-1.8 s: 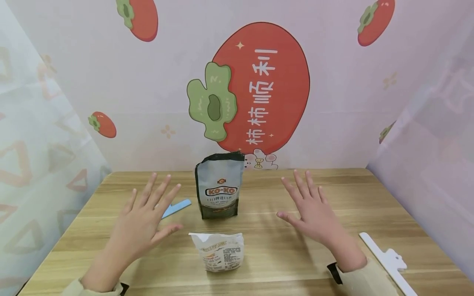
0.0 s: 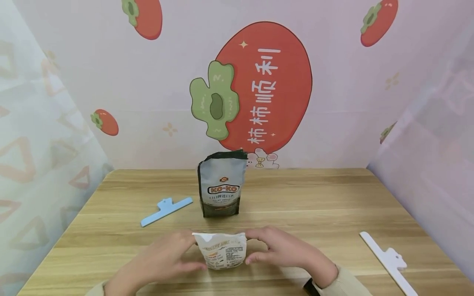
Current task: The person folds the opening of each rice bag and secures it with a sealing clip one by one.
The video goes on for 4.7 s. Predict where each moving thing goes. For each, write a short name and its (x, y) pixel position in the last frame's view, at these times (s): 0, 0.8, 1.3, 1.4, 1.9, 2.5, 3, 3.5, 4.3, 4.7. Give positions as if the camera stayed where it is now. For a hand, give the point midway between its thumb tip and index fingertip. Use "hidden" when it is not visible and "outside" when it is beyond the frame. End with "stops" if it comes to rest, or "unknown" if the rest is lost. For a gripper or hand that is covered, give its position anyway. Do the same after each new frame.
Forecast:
small white rice bag: (223, 251) (227, 248) (241, 245) (245, 245) (257, 243) (270, 239) (280, 234) stops
left hand: (209, 259) (217, 255) (229, 252) (231, 253) (244, 250) (257, 247) (267, 244) (270, 242) (277, 212) (277, 209)
right hand: (240, 255) (242, 254) (254, 252) (257, 252) (269, 251) (282, 247) (291, 241) (294, 239) (291, 215) (289, 211)

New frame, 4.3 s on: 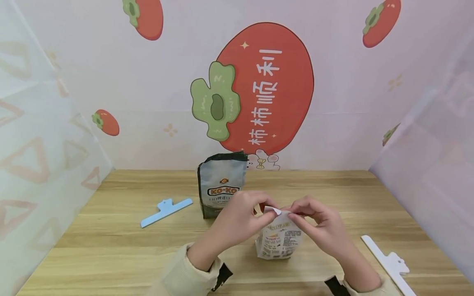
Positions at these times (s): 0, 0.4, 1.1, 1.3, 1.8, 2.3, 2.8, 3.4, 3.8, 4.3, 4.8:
right hand: (292, 218) (289, 214) (287, 218) (287, 219) (289, 222) (294, 223) (293, 223) (297, 225) (299, 228) (290, 217) (289, 221)

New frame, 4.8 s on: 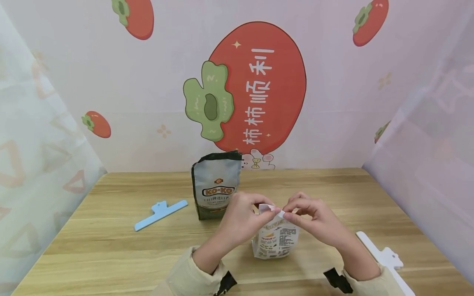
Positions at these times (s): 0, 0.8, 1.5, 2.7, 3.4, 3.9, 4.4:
right hand: (284, 219) (284, 220) (283, 219) (280, 219) (286, 225) (289, 226) (294, 223)

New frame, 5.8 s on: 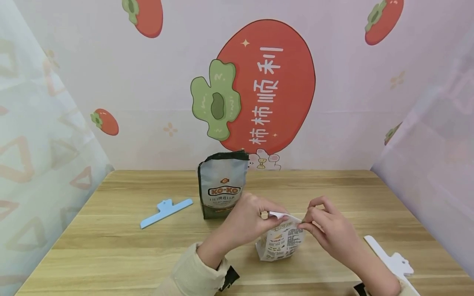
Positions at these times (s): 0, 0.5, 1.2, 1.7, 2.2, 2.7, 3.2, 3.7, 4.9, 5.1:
white sealing clip: (395, 265) (395, 265) (395, 265) (395, 265) (395, 265) (398, 269) (401, 270) (394, 264) (362, 228) (358, 223)
right hand: (305, 229) (320, 229) (359, 229) (386, 237) (400, 251) (400, 262) (400, 261) (389, 253) (359, 225) (356, 223)

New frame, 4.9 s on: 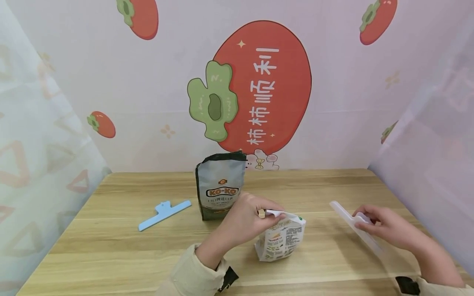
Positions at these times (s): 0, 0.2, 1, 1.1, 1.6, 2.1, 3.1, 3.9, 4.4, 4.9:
white sealing clip: (358, 226) (354, 221) (332, 217) (331, 216) (325, 224) (324, 226) (316, 225) (311, 223) (311, 221) (306, 219)
right hand: (357, 224) (354, 221) (335, 219) (332, 219) (326, 225) (327, 229) (319, 228) (313, 226) (311, 223) (307, 221)

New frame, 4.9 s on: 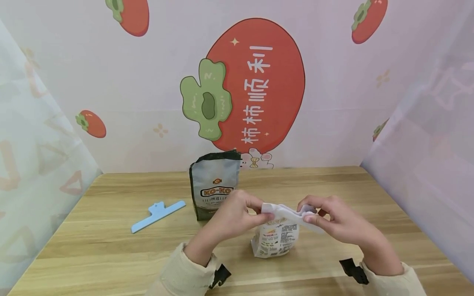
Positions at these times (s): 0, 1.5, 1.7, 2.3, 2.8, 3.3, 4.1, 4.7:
white sealing clip: (301, 217) (290, 214) (290, 213) (287, 214) stops
left hand: (273, 218) (279, 224) (279, 223) (280, 225) (280, 226) (278, 227) (260, 237) (266, 246)
right hand: (302, 219) (294, 217) (293, 217) (290, 218) (290, 219) (294, 220) (303, 234) (296, 238)

